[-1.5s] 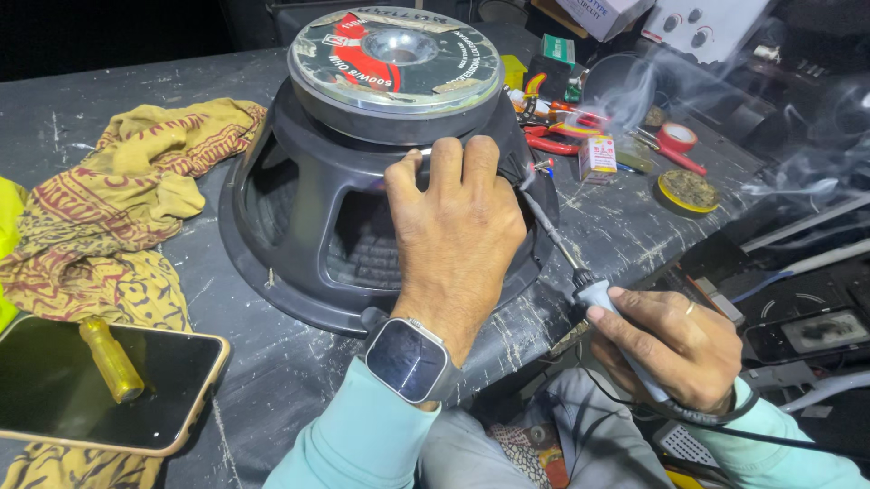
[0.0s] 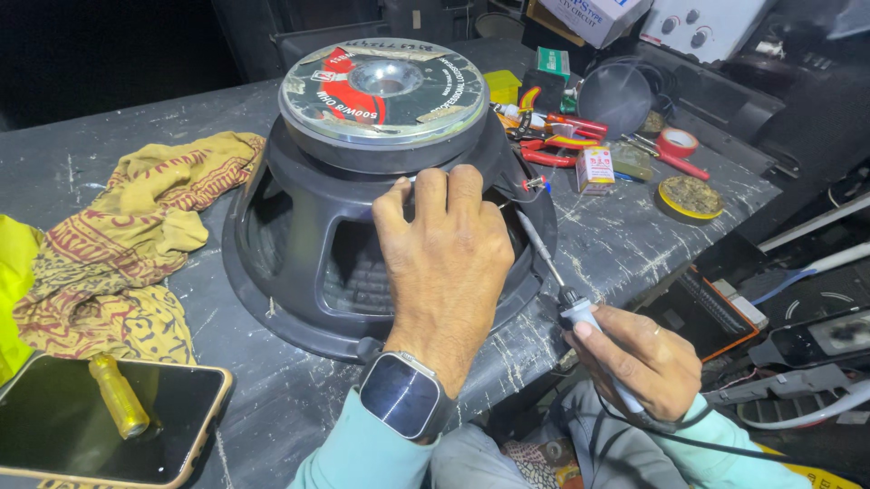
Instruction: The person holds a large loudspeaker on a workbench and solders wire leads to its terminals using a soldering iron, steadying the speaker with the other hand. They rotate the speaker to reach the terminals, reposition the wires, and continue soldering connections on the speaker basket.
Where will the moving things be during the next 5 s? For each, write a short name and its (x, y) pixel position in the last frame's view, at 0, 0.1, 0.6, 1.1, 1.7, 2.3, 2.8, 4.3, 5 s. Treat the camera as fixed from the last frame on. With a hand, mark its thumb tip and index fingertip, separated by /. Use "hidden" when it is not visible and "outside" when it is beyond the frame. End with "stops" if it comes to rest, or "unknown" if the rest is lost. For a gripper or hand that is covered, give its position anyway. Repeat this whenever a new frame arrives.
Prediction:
soldering iron with pale blue handle: (582, 319) (586, 318) (637, 298) (595, 292) (585, 304) (575, 311) (579, 302) (582, 314) (581, 313)
left hand: (479, 229)/(474, 223) (480, 230)/(475, 228) (480, 233)/(475, 228) (484, 231)/(479, 224) (482, 235)/(477, 226) (484, 234)/(479, 223) (484, 232)/(479, 225) (483, 249)/(476, 246) (484, 248)/(478, 244)
right hand: (571, 334)/(582, 322) (575, 338)/(586, 322) (629, 321)/(646, 296) (596, 314)/(609, 289) (588, 336)/(580, 313) (565, 332)/(572, 316) (575, 334)/(579, 307) (579, 334)/(580, 323) (564, 338)/(579, 318)

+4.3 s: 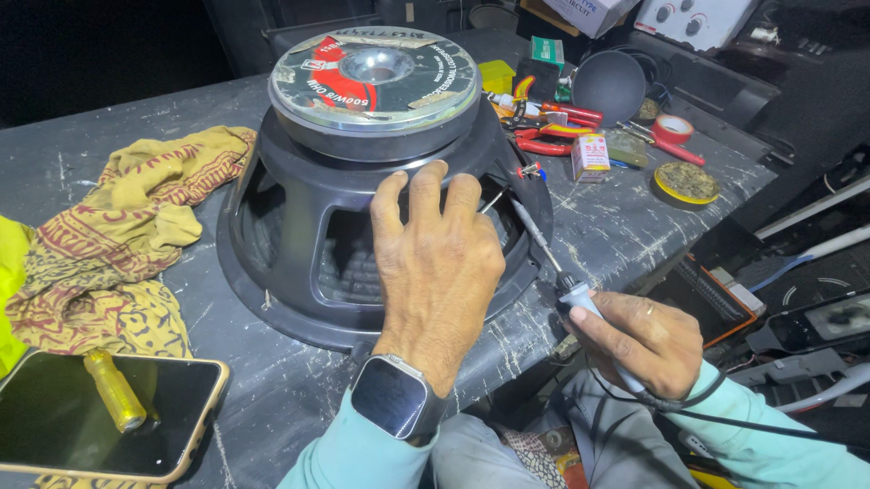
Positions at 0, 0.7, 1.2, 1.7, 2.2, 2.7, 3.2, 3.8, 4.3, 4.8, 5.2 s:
soldering iron with pale blue handle: (579, 300) (578, 299) (581, 298) (575, 302) (577, 299) (577, 298) (580, 299) (789, 310) outside outside outside
short silver lead wire: (491, 202) (490, 202) (492, 202) (491, 202) (493, 202) (493, 202) (487, 204) (537, 230) (694, 224) (672, 345) hidden
left hand: (478, 236)/(472, 234) (479, 235)/(473, 231) (477, 238)/(472, 229) (478, 238)/(472, 227) (478, 237)/(472, 233) (479, 238)/(471, 225) (475, 251)/(472, 240) (515, 271)/(510, 260) (674, 265)/(661, 257) (681, 348)/(660, 350) (628, 291)/(621, 274)
right hand: (576, 320)/(576, 309) (562, 324)/(576, 303) (566, 325)/(577, 307) (557, 327)/(575, 308) (559, 327)/(577, 308) (562, 328)/(580, 307) (564, 334)/(581, 305) (759, 341)/(797, 320) (868, 349)/outside outside outside

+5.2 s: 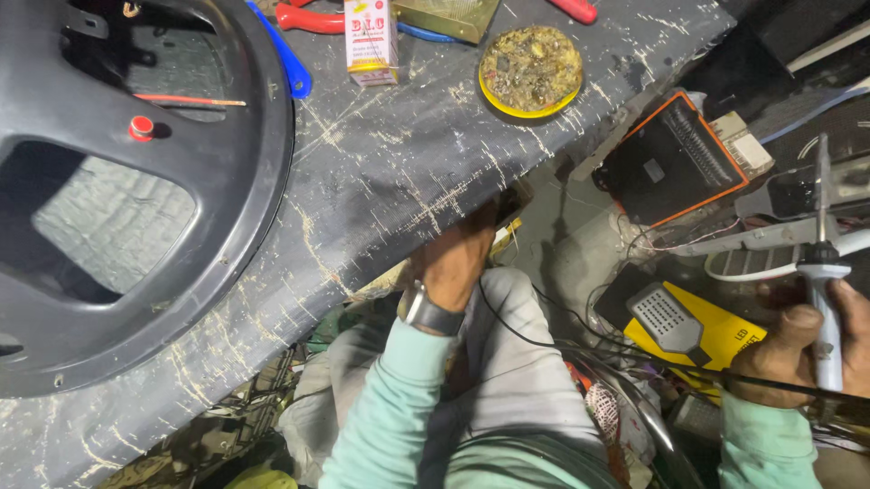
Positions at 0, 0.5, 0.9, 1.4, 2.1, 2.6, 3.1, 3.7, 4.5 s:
soldering iron with pale blue handle: (822, 277) (731, 226) (647, 138) (626, 121) hidden hidden hidden (528, 207) (528, 207)
short red lead wire: (189, 99) (189, 99) (189, 99) (189, 99) (221, 69) hidden hidden hidden hidden
left hand: (483, 214)/(476, 192) (473, 284)/(454, 296) (410, 336)/(386, 325) (102, 257)/(77, 240) (151, 215)/(140, 202) (208, 204)/(167, 170) (169, 197)/(147, 189) (154, 178)/(142, 178) (124, 141)/(70, 124)
right hand: (787, 315)/(809, 292) (770, 246)/(753, 231) (676, 133)/(662, 134) (642, 140)/(629, 158) (272, 61)/(255, 42) (258, 74)/(220, 66) (252, 28)/(252, 7) (327, 113)/(330, 89) (269, 70)/(278, 50)

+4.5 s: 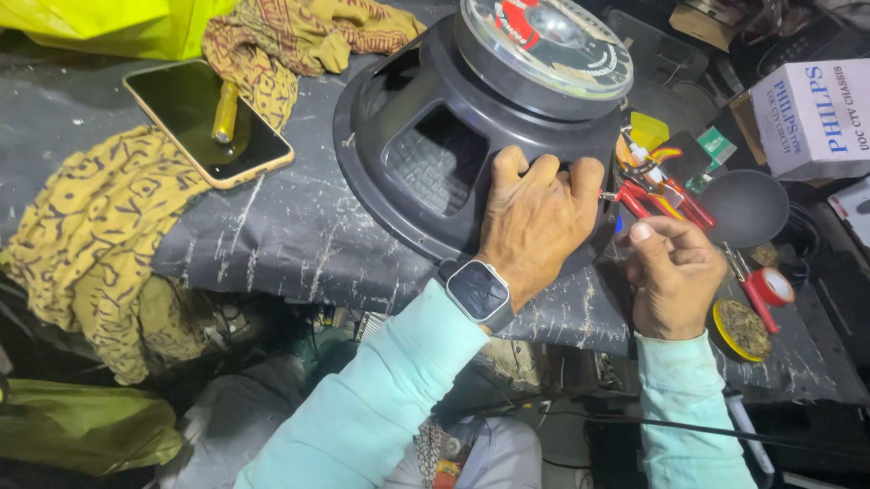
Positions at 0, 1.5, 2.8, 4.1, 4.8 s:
left hand: (569, 197)/(581, 180) (577, 204)/(576, 202) (565, 204)/(559, 216) (572, 209)/(570, 215) (572, 207)/(569, 214)
right hand: (639, 229)/(641, 223) (643, 234)/(646, 226) (676, 234)/(666, 232) (657, 234)/(658, 228) (655, 235)/(655, 229)

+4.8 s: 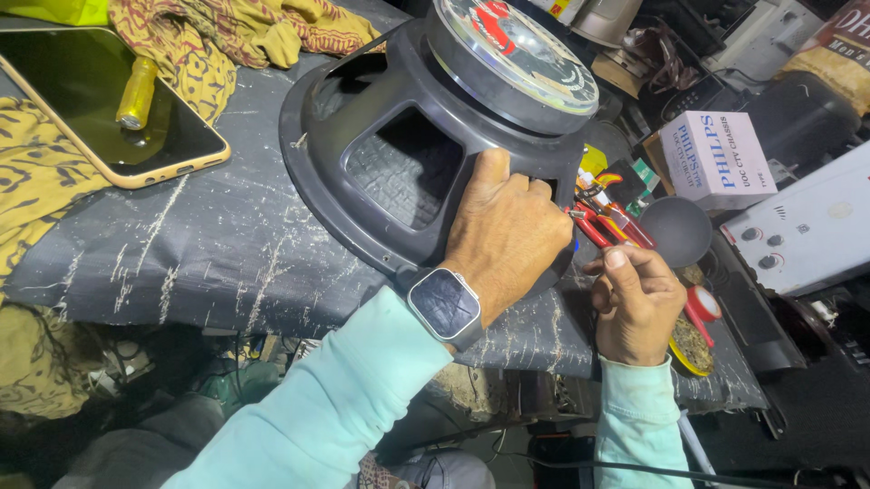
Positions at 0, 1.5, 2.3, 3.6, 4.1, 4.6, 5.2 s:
left hand: (539, 225)/(535, 232) (525, 153)/(583, 79) (525, 163)/(564, 83) (519, 141)/(558, 69) (509, 215)/(548, 88) (515, 217)/(557, 91) (517, 228)/(571, 85)
right hand: (614, 255)/(611, 249) (604, 261)/(600, 258) (608, 258)/(608, 249) (696, 309)/(690, 311) (668, 409)/(669, 414) (618, 463)/(619, 462) (656, 431)/(656, 434)

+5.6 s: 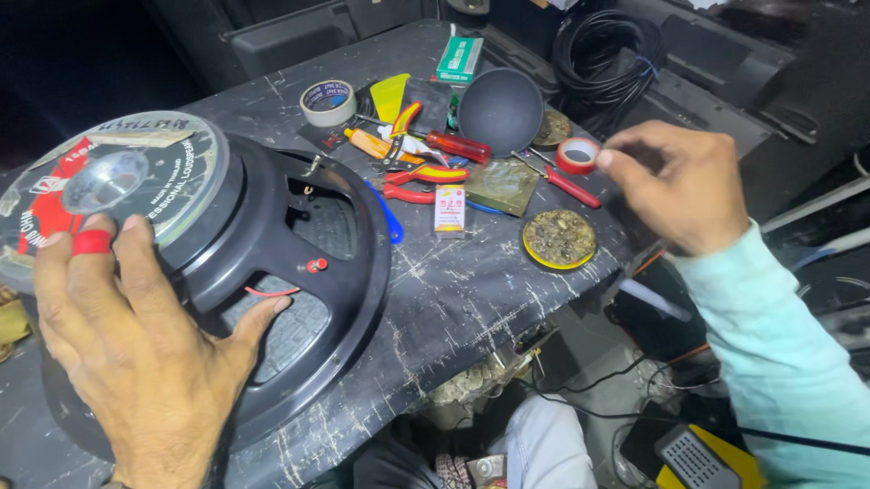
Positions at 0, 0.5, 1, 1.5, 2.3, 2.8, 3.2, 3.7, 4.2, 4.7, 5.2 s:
red-handled blade tool: (564, 183) (563, 172) (671, 223) (641, 193) (592, 198) (631, 182) (481, 290) (299, 392) (309, 371) (314, 373) (298, 384)
left hand: (278, 307)/(132, 219) (275, 304)/(130, 227) (277, 318)/(133, 245) (269, 313)/(117, 237) (270, 311)/(116, 230) (271, 301)/(130, 231) (218, 263)/(131, 209) (218, 227)/(165, 195) (211, 230)/(140, 185) (212, 231)/(140, 187) (210, 240)/(135, 191)
right hand: (607, 158)/(611, 145) (569, 186)/(591, 171) (694, 222)/(695, 217) (614, 195)/(647, 174) (564, 206)/(590, 189) (602, 189)/(625, 172) (508, 278)/(498, 248) (325, 364)/(297, 357) (335, 344)/(300, 330) (339, 346)/(299, 330) (331, 357)/(300, 345)

